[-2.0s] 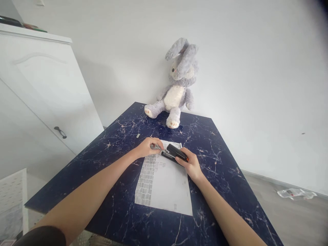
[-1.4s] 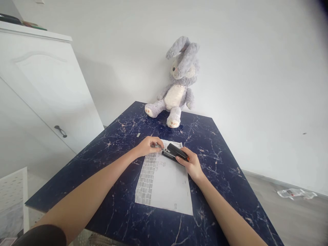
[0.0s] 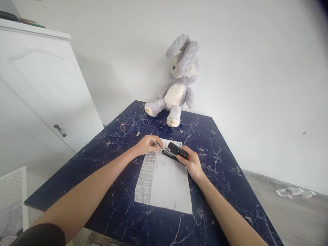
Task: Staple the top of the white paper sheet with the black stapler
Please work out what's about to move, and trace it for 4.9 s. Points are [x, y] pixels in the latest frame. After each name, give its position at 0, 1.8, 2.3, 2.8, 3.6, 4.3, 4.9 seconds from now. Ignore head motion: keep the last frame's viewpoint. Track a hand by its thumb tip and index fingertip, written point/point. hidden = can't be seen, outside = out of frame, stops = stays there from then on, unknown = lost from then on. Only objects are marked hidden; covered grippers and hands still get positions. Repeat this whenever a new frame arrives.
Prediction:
black stapler: [175, 152] [190, 152] hidden hidden [182, 160] [189, 160] [186, 159]
white paper sheet: [163, 177] [163, 177] [163, 177] [163, 177] [153, 163] [157, 170] [159, 175]
left hand: [162, 148]/[163, 148] [155, 150]/[162, 149] [159, 156]/[162, 141] [160, 154]/[163, 143] [174, 173]/[180, 158] [179, 179]/[185, 166] [184, 181]/[190, 168]
right hand: [177, 155]/[180, 156] [188, 152]/[191, 150] unknown

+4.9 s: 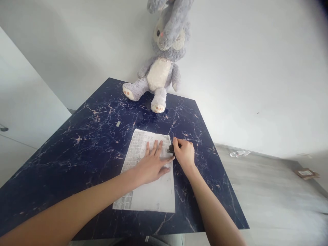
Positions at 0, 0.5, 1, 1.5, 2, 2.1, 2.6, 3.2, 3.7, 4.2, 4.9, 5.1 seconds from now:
black stapler: [172, 149] [171, 146] [169, 146] [175, 150] [182, 139] [181, 137] [151, 156] [162, 148] [162, 148] [162, 148] [159, 140] [159, 140]
white paper sheet: [147, 172] [148, 175] [149, 174] [146, 170] [146, 168] [147, 167] [153, 166] [159, 158] stops
left hand: [170, 169]/[175, 157] [171, 171]/[175, 158] [171, 170]/[174, 158] [168, 167]/[172, 154] [160, 155]/[163, 153] [157, 149]/[161, 150] [136, 130]/[142, 133] [146, 131]/[151, 134] [147, 131]/[151, 134] [147, 131]/[151, 134] [148, 130]/[151, 131] [152, 135]/[152, 131]
right hand: [175, 138]/[176, 150] [172, 141]/[172, 147] [170, 142]/[170, 147] [171, 153]/[172, 148] [183, 142]/[185, 140] [181, 141]/[183, 138] [155, 160]/[154, 155] [173, 151]/[166, 143] [174, 153]/[168, 145] [174, 152]/[167, 144] [169, 148]/[157, 143] [165, 150]/[156, 146]

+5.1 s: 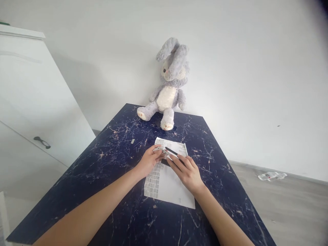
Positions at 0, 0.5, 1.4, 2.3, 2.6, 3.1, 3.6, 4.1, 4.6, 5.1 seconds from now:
black stapler: [170, 156] [177, 156] [171, 161] stops
small strip of staples: [133, 141] [133, 141] [133, 141] hidden hidden [158, 150] [158, 151] [161, 155] hidden hidden
left hand: [163, 150]/[163, 147] [155, 144]/[155, 141] [170, 170]/[170, 167] [135, 139]/[131, 138] [137, 141]/[139, 143] [161, 152]/[164, 149] [161, 152]/[164, 148] [162, 157]/[165, 156] [160, 155]/[166, 153] [160, 150]/[165, 150]
right hand: [176, 165]/[167, 160] [179, 161]/[179, 157] [176, 170]/[172, 165] [207, 155]/[206, 154] [205, 154]/[202, 151] [172, 167]/[170, 157] stops

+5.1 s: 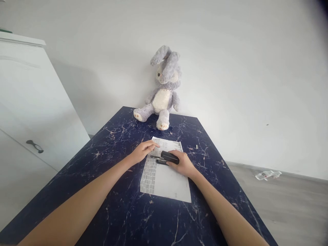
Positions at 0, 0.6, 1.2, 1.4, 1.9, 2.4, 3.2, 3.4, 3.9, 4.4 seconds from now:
black stapler: [168, 159] [169, 158] [169, 157] [169, 158] [172, 156] [175, 157] [193, 144] [189, 148] [180, 155] [184, 155]
white paper sheet: [166, 172] [166, 172] [166, 172] [166, 172] [166, 172] [166, 172] [163, 167] [155, 169] [156, 177] [154, 174]
left hand: [155, 147]/[160, 147] [159, 159]/[160, 157] [159, 159]/[161, 157] [159, 159]/[161, 157] [159, 158]/[161, 156] [159, 157]/[163, 154] [164, 167]/[169, 162] [164, 167]/[164, 162] [174, 178]/[174, 162] [168, 171]/[168, 158]
right hand: [168, 162]/[167, 155] [169, 161]/[168, 155] [169, 161]/[168, 155] [169, 161]/[168, 155] [171, 160]/[171, 154] [174, 160]/[174, 155] [191, 144]/[194, 142] [188, 148]/[190, 144] [179, 155]/[179, 150] [184, 156]/[181, 149]

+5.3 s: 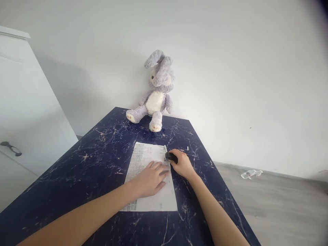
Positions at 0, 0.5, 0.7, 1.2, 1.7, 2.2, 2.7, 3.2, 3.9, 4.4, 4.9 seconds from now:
black stapler: [171, 158] [168, 156] [168, 155] [168, 156] [177, 148] [158, 165] [189, 176] [161, 173] [123, 171] [152, 167] [151, 165]
white paper sheet: [150, 178] [151, 185] [151, 184] [152, 184] [158, 193] [158, 193] [191, 196] [154, 194] [109, 194] [147, 184] [150, 179]
left hand: [166, 183]/[171, 175] [170, 190]/[173, 180] [170, 192]/[173, 180] [170, 191]/[173, 180] [160, 169]/[161, 170] [117, 133]/[112, 143] [120, 136]/[114, 145] [49, 132]/[62, 143] [46, 132]/[59, 142] [105, 130]/[101, 142] [140, 146]/[143, 148]
right hand: [171, 160]/[168, 156] [171, 150]/[169, 155] [170, 150]/[168, 155] [168, 155]/[167, 154] [176, 152]/[179, 152] [161, 172]/[162, 168] [196, 153]/[192, 151] [153, 152]/[157, 144] [121, 158]/[110, 153] [145, 156]/[138, 149] [154, 178]/[157, 169]

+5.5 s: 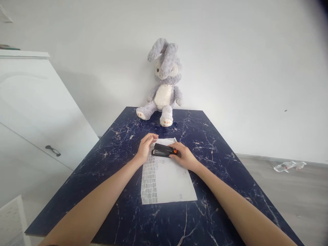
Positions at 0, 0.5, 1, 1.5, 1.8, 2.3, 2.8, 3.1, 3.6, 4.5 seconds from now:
left hand: [154, 136]/[157, 137] [150, 132]/[158, 137] [151, 133]/[158, 139] [152, 133]/[159, 139] [152, 133]/[158, 139] [152, 133]/[158, 139] [152, 133]/[158, 140] [152, 133]/[158, 139] [151, 133]/[158, 139] [142, 133]/[153, 140]
right hand: [171, 155]/[168, 148] [177, 151]/[171, 148] [177, 151]/[171, 148] [177, 152]/[172, 148] [176, 154]/[177, 151] [178, 154]/[177, 151] [175, 152]/[178, 152] stops

